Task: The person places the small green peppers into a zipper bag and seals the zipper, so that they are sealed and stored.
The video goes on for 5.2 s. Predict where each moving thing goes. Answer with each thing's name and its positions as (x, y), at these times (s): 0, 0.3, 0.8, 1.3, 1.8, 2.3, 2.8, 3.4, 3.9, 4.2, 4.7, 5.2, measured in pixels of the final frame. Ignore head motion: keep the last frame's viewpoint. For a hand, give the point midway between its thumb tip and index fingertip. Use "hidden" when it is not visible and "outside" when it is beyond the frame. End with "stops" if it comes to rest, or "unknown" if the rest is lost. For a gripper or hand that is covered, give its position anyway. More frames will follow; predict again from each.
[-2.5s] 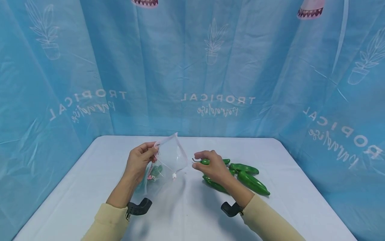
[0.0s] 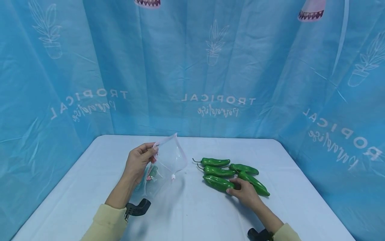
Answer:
green pepper: (219, 183) (219, 183) (220, 183) (220, 178) (217, 173) (210, 168) (205, 163) (197, 161) (189, 159) (184, 158) (179, 158) (174, 159)
right hand: (223, 185) (224, 186) (224, 185) (224, 179) (220, 175) (216, 171) (211, 166) (203, 161) (195, 157) (191, 156) (183, 155) (178, 156)

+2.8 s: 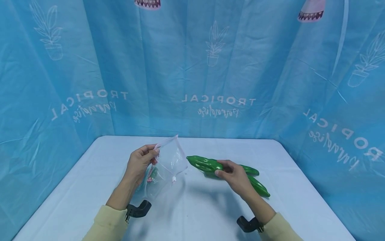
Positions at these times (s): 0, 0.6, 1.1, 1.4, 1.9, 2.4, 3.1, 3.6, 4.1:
green pepper: (205, 164) (197, 161) (188, 159) (184, 159) (179, 158) (174, 159) (170, 161) (166, 172) (163, 173)
right hand: (211, 166) (203, 161) (195, 158) (191, 157) (183, 156) (178, 157) (172, 157) (174, 157) (184, 159)

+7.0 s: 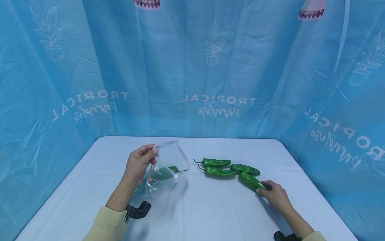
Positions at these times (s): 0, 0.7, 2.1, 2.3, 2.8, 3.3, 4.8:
green pepper: (253, 183) (252, 183) (227, 171) (222, 171) (209, 167) (198, 163) (178, 163)
right hand: (255, 186) (256, 187) (230, 173) (225, 173) (212, 169) (200, 164) (180, 163)

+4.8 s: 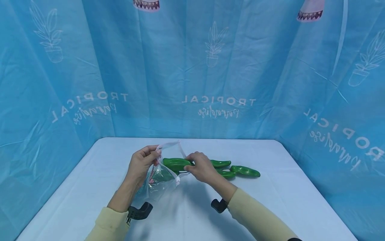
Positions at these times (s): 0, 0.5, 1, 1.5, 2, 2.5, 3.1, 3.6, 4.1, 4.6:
green pepper: (178, 164) (173, 166) (169, 167) (157, 170) (157, 170) hidden hidden hidden hidden hidden
green pepper: (224, 174) (224, 174) (224, 174) (224, 174) (224, 174) (224, 174) (216, 171) (217, 171) stops
right hand: (180, 164) (176, 165) (175, 161) (188, 159) (204, 162) (214, 165) (218, 169) (220, 172) (221, 173) (222, 175)

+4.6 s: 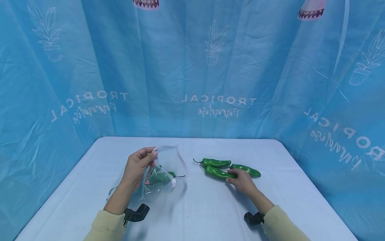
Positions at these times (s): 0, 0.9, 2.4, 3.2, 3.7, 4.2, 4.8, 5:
green pepper: (219, 173) (219, 174) (204, 168) (186, 168) (179, 168) (172, 169) (165, 175) (159, 177)
right hand: (222, 174) (224, 173) (209, 168) (192, 166) (183, 165) (174, 167) (171, 165) (174, 164)

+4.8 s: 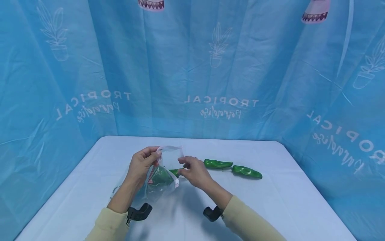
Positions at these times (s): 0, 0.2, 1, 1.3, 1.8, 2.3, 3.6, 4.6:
green pepper: (247, 172) (247, 172) (247, 172) (247, 172) (247, 172) (246, 171) (248, 174) (236, 171)
right hand: (174, 165) (177, 163) (211, 161) (225, 162) (240, 163) (246, 167) (249, 176) (234, 172)

